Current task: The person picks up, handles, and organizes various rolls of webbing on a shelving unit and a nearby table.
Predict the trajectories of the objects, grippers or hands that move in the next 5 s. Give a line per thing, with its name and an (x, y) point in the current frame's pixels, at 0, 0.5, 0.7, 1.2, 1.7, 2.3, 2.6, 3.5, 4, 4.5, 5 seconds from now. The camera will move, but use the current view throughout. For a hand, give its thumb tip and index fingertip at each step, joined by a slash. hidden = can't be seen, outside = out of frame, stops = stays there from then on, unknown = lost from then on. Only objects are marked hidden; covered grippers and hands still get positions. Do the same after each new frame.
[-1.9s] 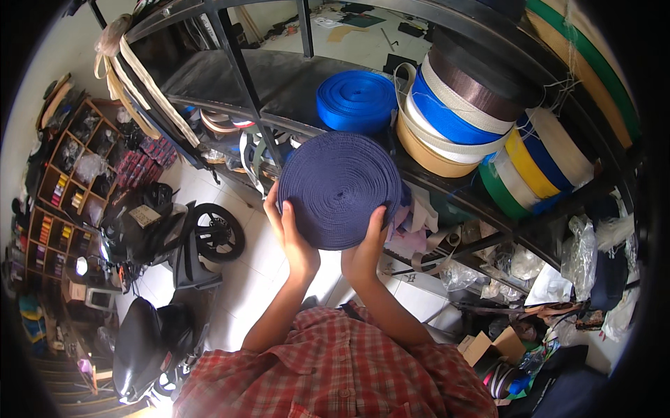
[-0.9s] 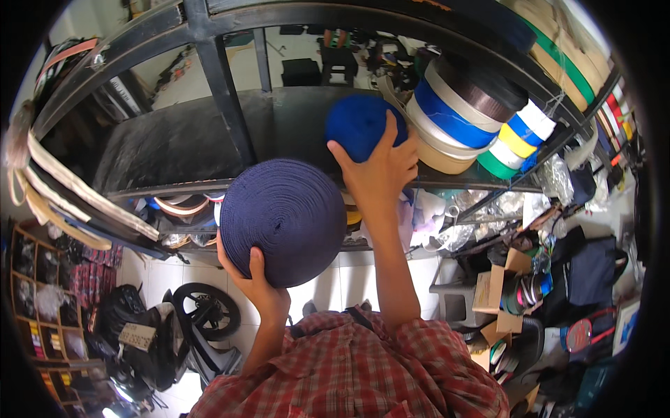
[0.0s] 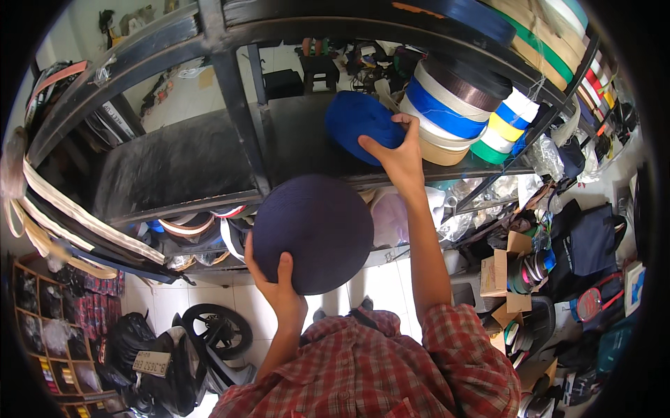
navy webbing roll: (313, 234) (337, 140) (336, 133) (391, 173) outside (447, 15) (358, 153) (335, 159) (333, 157) (349, 160) (349, 160)
small blue webbing roll: (363, 126) (401, 112) (413, 113) (482, 177) (476, 188) (477, 205) (459, 203) (352, 117) (351, 115) (372, 134) (372, 134)
black webbing roll: (473, 65) (473, 65) (473, 65) (473, 65) (473, 65) (473, 65) (473, 65) (473, 65) (473, 65) (466, 76) (454, 75)
left hand: (284, 253)/(253, 233) (319, 130)/(290, 115) (314, 124)/(291, 113) (324, 173)/(262, 105) outside outside (296, 139)/(274, 122) (300, 136)/(296, 136) (317, 146)/(295, 130) (438, 91)/(421, 53) (424, 85)/(413, 50)
right hand: (358, 141)/(395, 118) (411, 130)/(436, 104) (426, 131)/(445, 108) (523, 206)/(487, 167) (519, 214)/(484, 180) (514, 228)/(484, 197) (494, 226)/(469, 201) (346, 141)/(379, 100) (352, 141)/(384, 106) (507, 97)/(508, 87) (489, 100)/(494, 87)

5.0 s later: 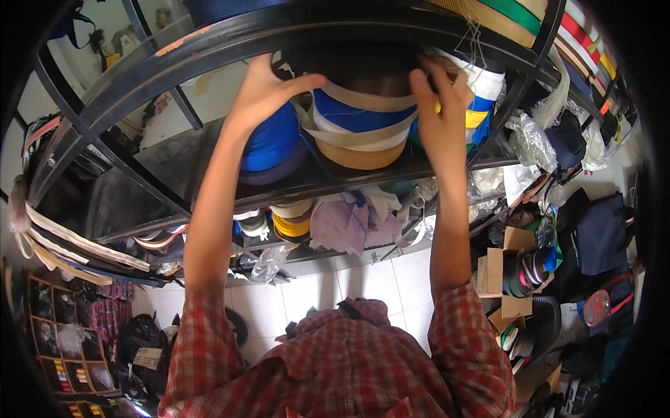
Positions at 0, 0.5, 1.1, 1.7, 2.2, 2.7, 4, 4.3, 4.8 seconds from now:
black webbing roll: (354, 60) (229, 126) (246, 127) (242, 151) stops
shiny brown webbing roll: (366, 84) (366, 84) (366, 84) (366, 84) (370, 74) (263, 97) (238, 111) stops
beige webbing roll: (364, 101) (364, 101) (364, 101) (364, 101) (364, 101) (364, 101) (374, 80) (369, 81) (378, 86)
left hand: (319, 83)/(308, 44) (213, 176)/(189, 119) (248, 168)/(213, 121) (293, 133)/(253, 76) (367, 96)/(335, 52) (253, 137)/(220, 76) (377, 96)/(329, 56) (367, 56)/(351, 25) (349, 43)/(342, 40)
right hand: (406, 80)/(419, 60) (269, 165)/(285, 107) (283, 158)/(299, 121) (416, 109)/(434, 90) (401, 85)/(418, 64) (289, 117)/(343, 56) (430, 89)/(431, 97) (410, 79)/(423, 102) (417, 89)/(419, 104)

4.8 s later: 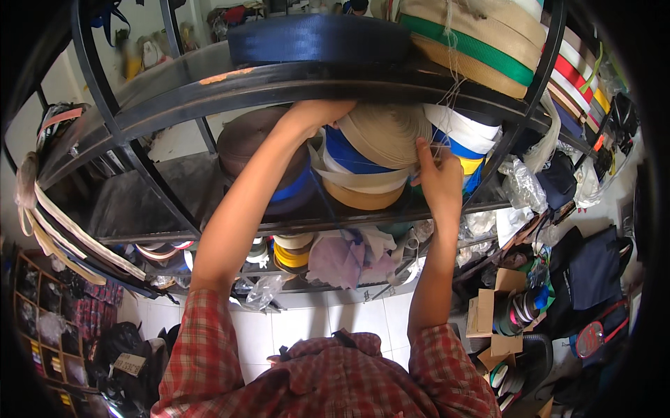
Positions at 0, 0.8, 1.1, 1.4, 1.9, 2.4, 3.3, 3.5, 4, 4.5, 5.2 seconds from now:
beige webbing roll: (384, 134) (323, 252) (301, 305) (317, 350) (340, 412) outside outside outside outside (360, 403) (239, 168)
left hand: (362, 92)/(356, 88) (278, 266)/(265, 236) (267, 311)/(268, 288) (285, 350)/(295, 329) (333, 410)/(331, 388) outside outside outside outside/(344, 399) (307, 384)/(320, 360) (207, 156)/(208, 139)
right hand: (418, 138)/(419, 151) (356, 271)/(380, 235) (317, 327)/(333, 291) (327, 366)/(337, 340) outside/(357, 408) outside outside outside outside/(437, 416) (418, 396)/(430, 366) (310, 158)/(333, 138)

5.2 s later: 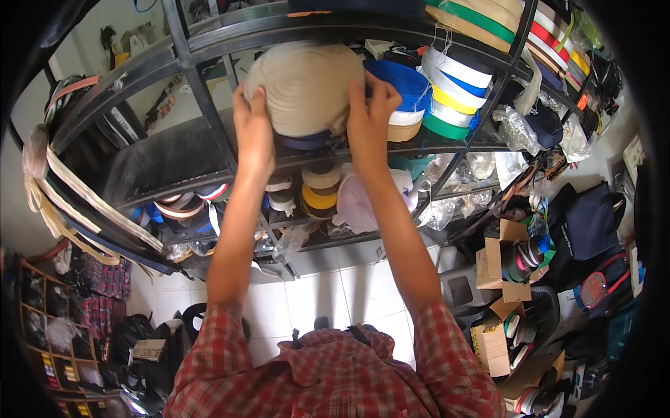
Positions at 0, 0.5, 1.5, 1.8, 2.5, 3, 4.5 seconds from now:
beige webbing roll: (305, 89) (300, 76) stops
large blue webbing roll: (401, 82) (401, 82) (391, 88) (384, 91) (415, 109) (436, 172) (280, 285)
left hand: (260, 90)/(252, 82) (259, 63)/(253, 67) (398, 106)/(394, 60) (401, 103)/(388, 64) (411, 139)/(427, 86) (423, 177)/(418, 115) (284, 290)/(275, 259)
right hand: (357, 86)/(369, 77) (325, 72)/(340, 66) (425, 152)/(423, 147) (429, 158)/(425, 153) (442, 127)/(429, 122) (437, 186)/(444, 157) (301, 286)/(300, 253)

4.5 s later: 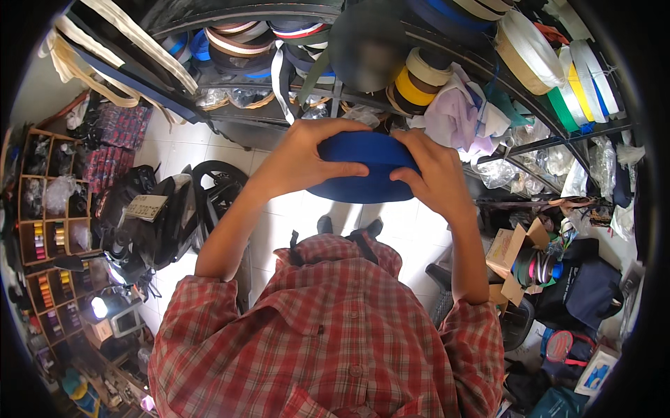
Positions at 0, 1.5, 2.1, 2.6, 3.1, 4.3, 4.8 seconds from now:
large blue webbing roll: (362, 167) (380, 123) (534, 90) hidden hidden outside outside
left hand: (360, 175)/(364, 131) (310, 89)/(333, 89) (485, 116)/(443, 38) unknown
right hand: (383, 177)/(397, 138) (463, 158)/(450, 126) (558, 156)/(557, 130) unknown

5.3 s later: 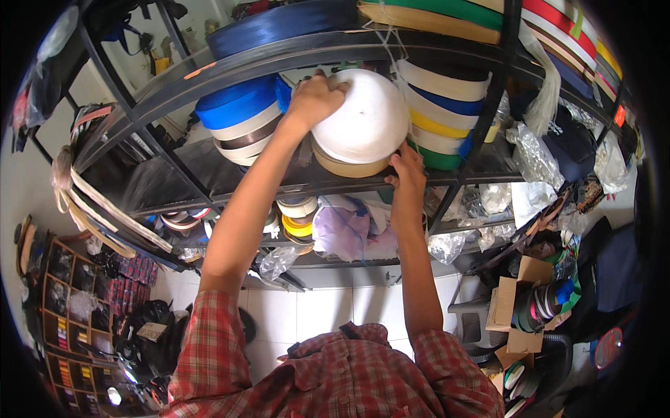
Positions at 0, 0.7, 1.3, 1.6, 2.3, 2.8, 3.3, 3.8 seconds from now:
white webbing roll: (359, 115) (265, 92) (222, 172) (147, 76) (167, 44) (165, 59) (150, 89) (150, 89)
tan webbing roll: (351, 166) (351, 166) (351, 166) (351, 139) (351, 139) (349, 139) (353, 147) (374, 232)
left hand: (348, 86)/(329, 87) (270, 213)/(173, 93) (183, 212)/(176, 181) (121, 92)/(112, 96) (152, 51)/(155, 46) (148, 88)/(147, 55) (322, 199)/(327, 189) (326, 256)/(298, 193)
right hand: (393, 156)/(394, 141) (400, 112)/(402, 59) (351, 202)/(362, 160) (347, 194)/(349, 153) (348, 188)/(351, 148) (347, 183)/(351, 146) (362, 186)/(359, 148) (401, 255)/(398, 216)

